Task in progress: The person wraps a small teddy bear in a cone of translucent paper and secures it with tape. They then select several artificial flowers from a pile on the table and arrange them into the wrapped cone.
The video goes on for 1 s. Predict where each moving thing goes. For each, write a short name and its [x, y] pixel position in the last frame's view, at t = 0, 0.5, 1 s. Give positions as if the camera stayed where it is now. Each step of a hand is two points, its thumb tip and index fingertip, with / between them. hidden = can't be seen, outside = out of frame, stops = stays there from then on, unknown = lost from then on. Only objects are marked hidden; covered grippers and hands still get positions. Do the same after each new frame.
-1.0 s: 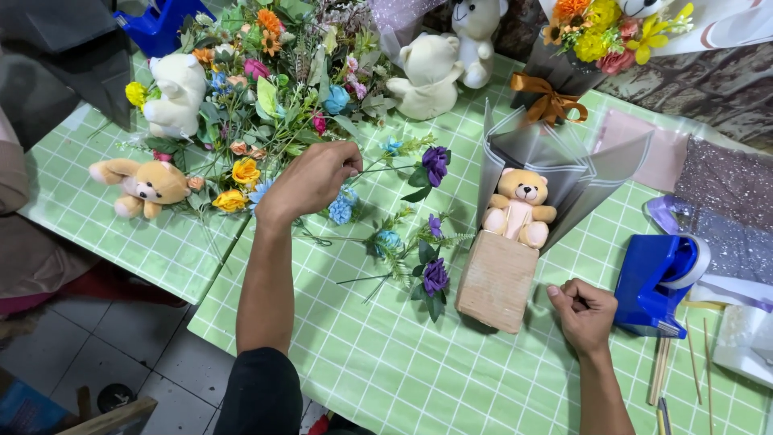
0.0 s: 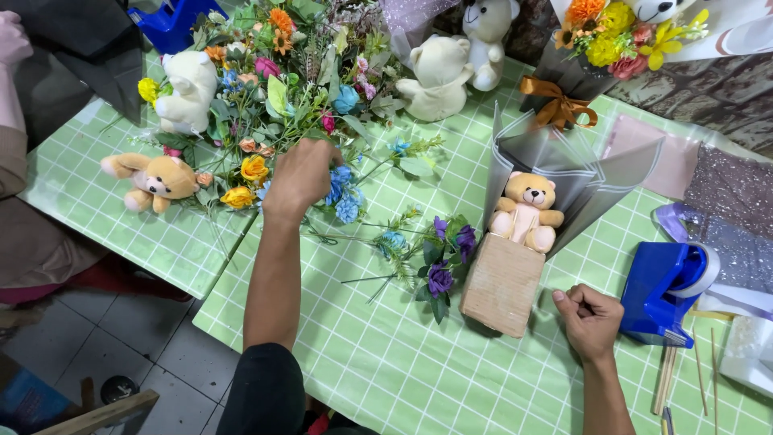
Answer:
large blue artificial flower sprig: [338, 181] [346, 158] [358, 149]
left hand: [309, 175]/[343, 168] [333, 173]/[340, 140] [335, 140]/[356, 110]

